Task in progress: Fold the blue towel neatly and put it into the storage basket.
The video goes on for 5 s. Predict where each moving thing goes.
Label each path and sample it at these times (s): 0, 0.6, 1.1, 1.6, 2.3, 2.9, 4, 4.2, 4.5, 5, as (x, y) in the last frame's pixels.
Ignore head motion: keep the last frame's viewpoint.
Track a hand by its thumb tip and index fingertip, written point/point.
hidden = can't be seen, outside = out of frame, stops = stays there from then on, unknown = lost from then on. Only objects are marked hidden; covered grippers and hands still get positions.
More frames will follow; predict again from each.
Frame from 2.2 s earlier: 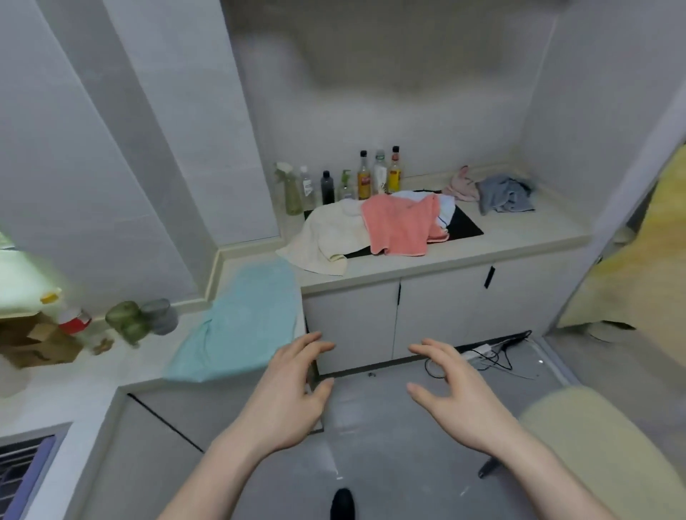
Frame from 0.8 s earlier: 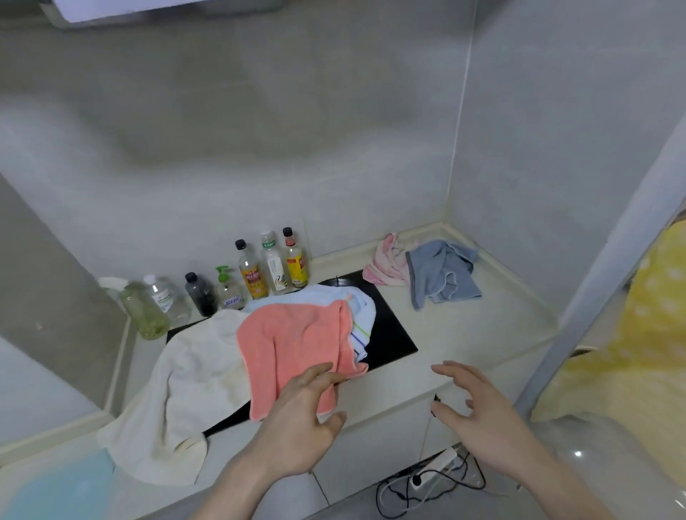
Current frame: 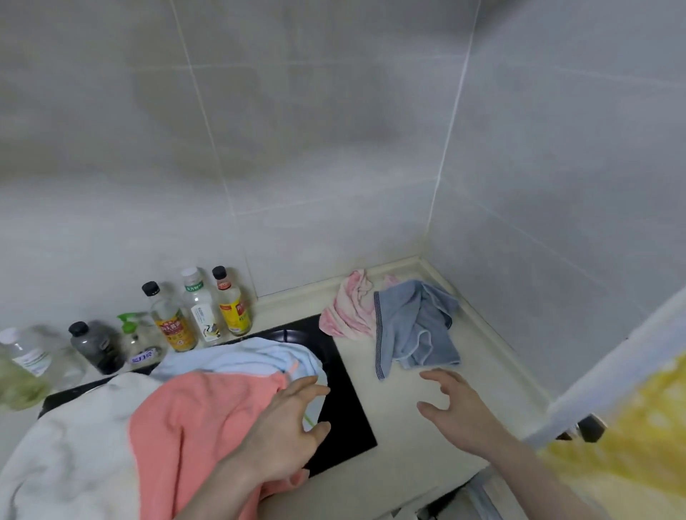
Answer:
blue-gray towel with dark patterned trim: (416, 324) (416, 324) (416, 323) (425, 345) (430, 342) (430, 329) (426, 373) (415, 373) (406, 368) (391, 247)
left hand: (327, 421)/(331, 385) (402, 411)/(385, 388) (407, 426)/(388, 401) (401, 439)/(386, 411) (404, 439)/(390, 407) (444, 375)/(435, 350) (420, 347)/(425, 326) (397, 369)/(395, 337) (338, 358)/(352, 350) (340, 137)/(348, 143)
right hand: (419, 403)/(420, 375) (439, 371)/(431, 352) (451, 390)/(446, 373) (459, 403)/(470, 402) (459, 388)/(469, 392) (463, 285)/(468, 294) (440, 403)/(432, 378) (462, 381)/(468, 392) (475, 330)/(479, 337) (493, 136)/(489, 136)

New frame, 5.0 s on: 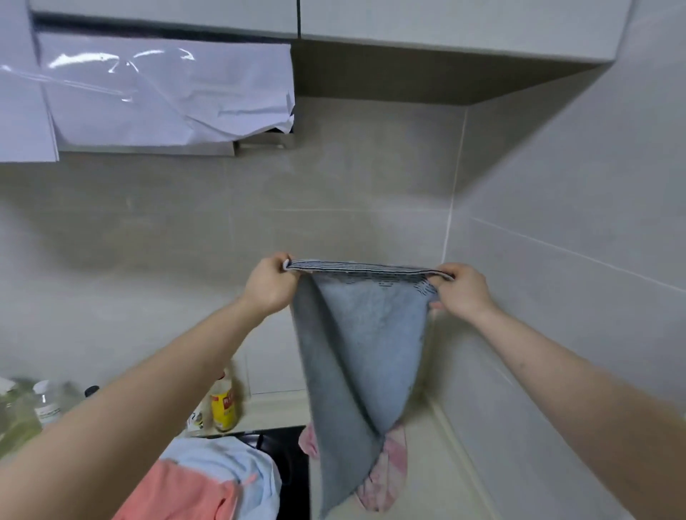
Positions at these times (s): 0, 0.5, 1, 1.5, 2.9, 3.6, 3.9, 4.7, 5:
blue-gray towel with dark patterned trim: (356, 365) (362, 296) (382, 339) (369, 365) outside outside outside outside outside
left hand: (293, 271)/(301, 275) (295, 182)/(305, 178) (295, 180)/(300, 192) (303, 221)/(313, 228) outside (312, 515)/outside (314, 472)/(316, 481) (325, 435)/(317, 439) outside/(333, 516)
right hand: (431, 280)/(425, 280) (466, 182)/(459, 178) (482, 174)/(472, 183) (469, 213)/(467, 228) outside outside (440, 487)/(443, 503) (423, 441)/(431, 442) outside

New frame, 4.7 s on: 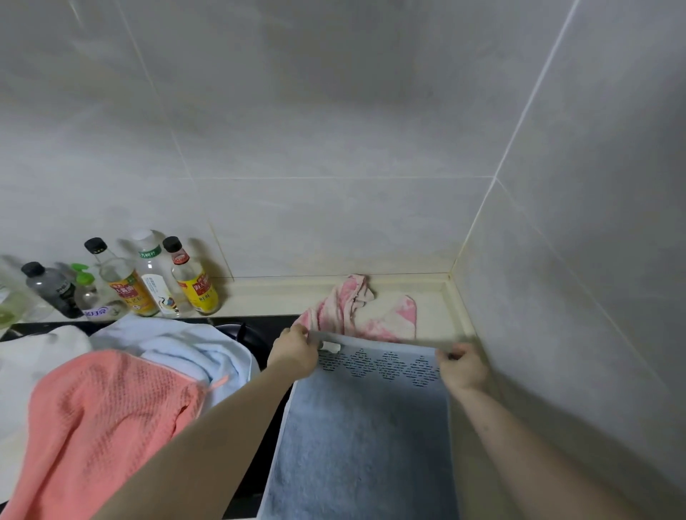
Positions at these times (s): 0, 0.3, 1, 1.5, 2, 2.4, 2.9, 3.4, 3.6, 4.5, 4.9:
blue-gray towel with dark patterned trim: (367, 429) (373, 440) (372, 461) (380, 492) (377, 483) (376, 486) (378, 501) outside outside outside outside
left hand: (315, 337)/(307, 338) (316, 453)/(318, 425) outside (313, 477)/(317, 448) (328, 410)/(326, 366) (330, 391)/(327, 393) (310, 410)/(311, 417) outside outside outside outside
right hand: (439, 353)/(448, 353) (421, 463)/(426, 442) outside (443, 507)/(450, 495) (419, 407)/(427, 377) (435, 401)/(427, 399) (455, 418)/(452, 419) outside outside outside outside

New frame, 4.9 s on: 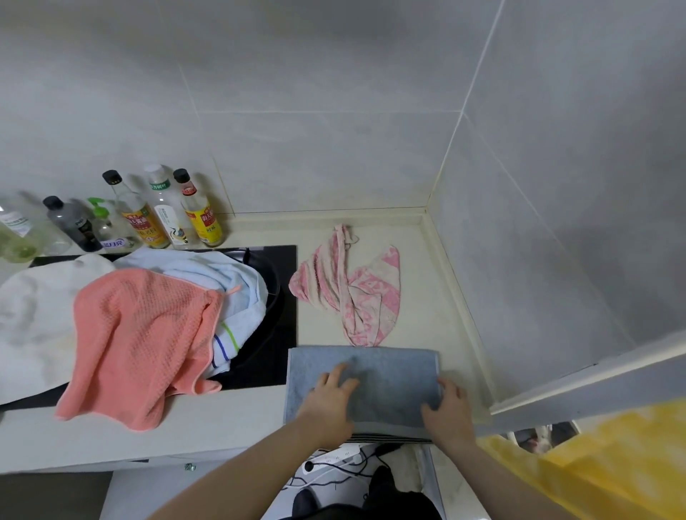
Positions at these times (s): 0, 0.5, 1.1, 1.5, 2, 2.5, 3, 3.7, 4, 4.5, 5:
blue-gray towel with dark patterned trim: (367, 389) (369, 390) (397, 374) (383, 380) (355, 386) (354, 391) (359, 390) (357, 387) (357, 387) (359, 389) (361, 392)
left hand: (341, 418)/(355, 380) (357, 431)/(366, 384) (393, 426)/(394, 382) (351, 402)/(354, 375) (301, 424)/(303, 399) (312, 435)/(320, 406) (339, 405)/(324, 389) (327, 393)/(325, 397) (347, 417)/(347, 392) (350, 428)/(351, 396) (339, 412)/(339, 384)
right hand: (426, 408)/(438, 384) (423, 388)/(445, 377) (444, 348)/(446, 343) (412, 351)/(409, 347) (349, 386)/(344, 374) (379, 404)/(378, 385) (387, 410)/(387, 386) (382, 419)/(366, 396) (382, 421)/(366, 396) (379, 385)/(384, 360) (369, 366)/(364, 356)

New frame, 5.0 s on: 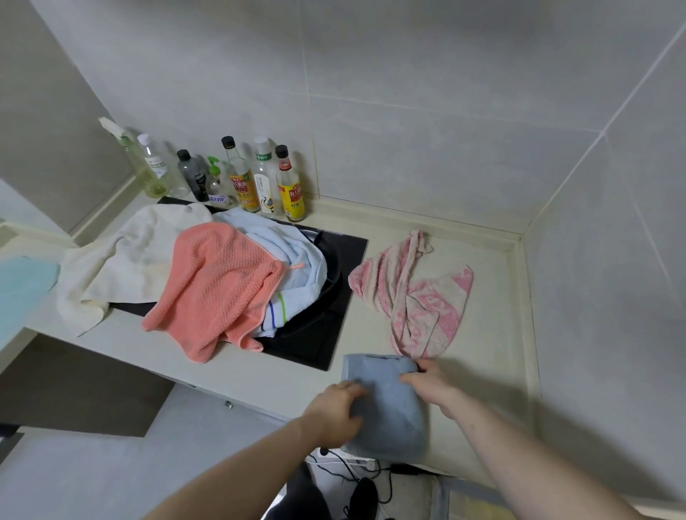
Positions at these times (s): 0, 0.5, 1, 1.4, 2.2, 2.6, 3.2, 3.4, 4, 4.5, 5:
blue-gray towel with dark patterned trim: (385, 405) (388, 400) (389, 388) (390, 395) (383, 397) (384, 396) (382, 395) (383, 397) (384, 407) (328, 391) (141, 393)
left hand: (356, 416)/(365, 388) (359, 371)/(361, 347) (360, 365)/(369, 351) (357, 390)/(370, 377) (358, 417)/(369, 394) (354, 400)/(358, 387) (353, 393)/(346, 379) (352, 398)/(348, 386) (341, 411)/(341, 401) (305, 398)/(283, 396) (97, 420)/(82, 422)
right hand: (402, 382)/(399, 371) (411, 381)/(402, 361) (426, 376)/(412, 351) (415, 398)/(409, 383) (407, 412)/(408, 414) (402, 411)/(406, 392) (408, 409)/(404, 391) (408, 416)/(406, 396) (407, 430)/(417, 417) (357, 404)/(362, 384) (187, 394)/(185, 375)

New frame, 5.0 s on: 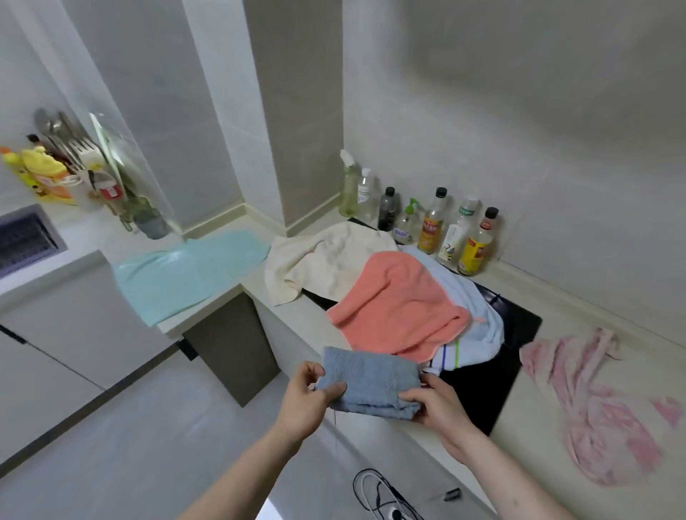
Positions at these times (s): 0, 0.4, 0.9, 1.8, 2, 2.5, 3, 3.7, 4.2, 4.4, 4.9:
blue-gray towel with dark patterned trim: (370, 382) (241, 343) (97, 309) outside outside outside outside outside outside outside outside
left hand: (343, 389)/(324, 384) (207, 353)/(195, 353) (53, 337)/(43, 339) outside outside outside outside outside outside outside outside
right hand: (402, 401)/(399, 383) (270, 345)/(274, 332) (132, 295)/(136, 290) outside outside outside outside outside outside outside outside

